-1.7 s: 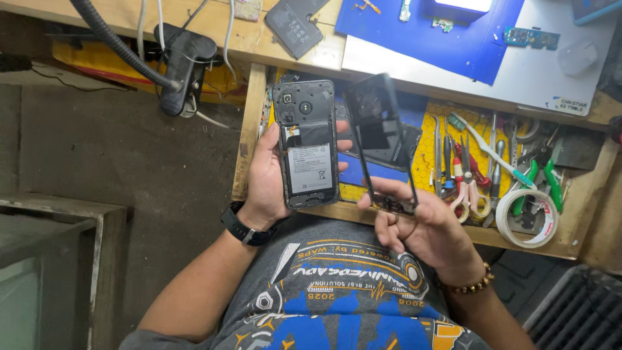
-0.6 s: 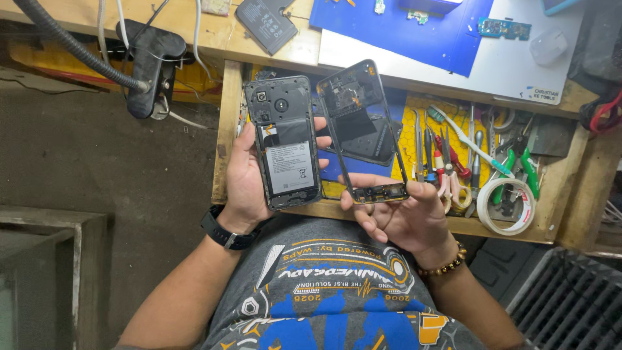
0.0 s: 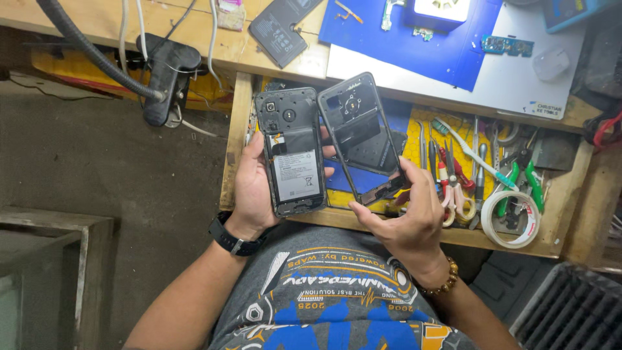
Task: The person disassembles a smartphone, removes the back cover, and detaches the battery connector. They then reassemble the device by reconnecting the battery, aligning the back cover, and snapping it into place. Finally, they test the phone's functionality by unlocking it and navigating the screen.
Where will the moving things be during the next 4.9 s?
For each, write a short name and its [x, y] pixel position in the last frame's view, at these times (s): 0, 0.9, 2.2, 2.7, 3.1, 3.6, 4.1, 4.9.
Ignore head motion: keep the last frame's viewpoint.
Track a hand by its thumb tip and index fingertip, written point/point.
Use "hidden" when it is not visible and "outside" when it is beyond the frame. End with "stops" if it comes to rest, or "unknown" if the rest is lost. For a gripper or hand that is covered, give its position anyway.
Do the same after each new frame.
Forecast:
black plastic phone midframe: [362, 139] [363, 141] [402, 147] [357, 148] [353, 145] [309, 124] stops
left hand: [254, 130]/[311, 121] [258, 130]/[312, 124] [244, 129]/[300, 114] [237, 132]/[289, 110] [239, 129]/[292, 111] [261, 132]/[314, 119] [367, 168]/[337, 104] [338, 164]/[349, 133]
right hand: [356, 203]/[403, 159] [348, 207]/[403, 164] [426, 208]/[404, 171] [376, 194]/[401, 141] [369, 187]/[392, 132] [357, 192]/[381, 145] [347, 196]/[356, 140] [358, 195]/[365, 143]

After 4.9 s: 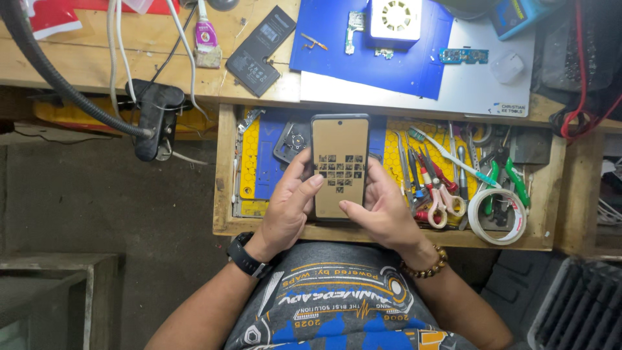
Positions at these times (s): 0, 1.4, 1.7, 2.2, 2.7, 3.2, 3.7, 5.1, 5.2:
left hand: [318, 177]/[326, 146] [295, 164]/[311, 143] stops
right hand: [341, 204]/[342, 154] [362, 177]/[359, 152] [363, 176]/[360, 151] [363, 176]/[361, 147] [364, 176]/[360, 147] [362, 179]/[359, 151] [360, 180]/[359, 150] [358, 182]/[357, 154] [361, 181]/[363, 148]

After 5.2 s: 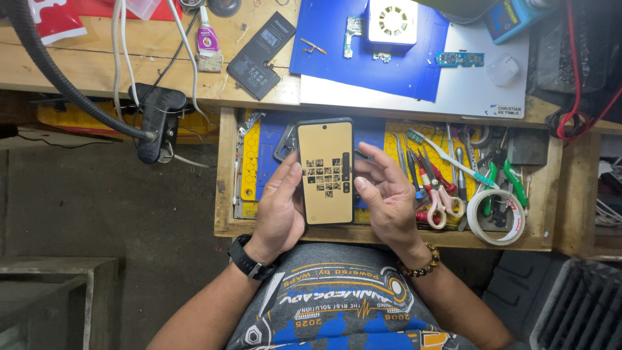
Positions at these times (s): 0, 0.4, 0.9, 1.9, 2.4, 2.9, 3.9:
right hand: [359, 181]/[361, 149] [357, 182]/[358, 147] [357, 181]/[359, 148] [354, 184]/[355, 150] [356, 184]/[360, 154] [360, 184]/[354, 171] [360, 183]/[354, 170]

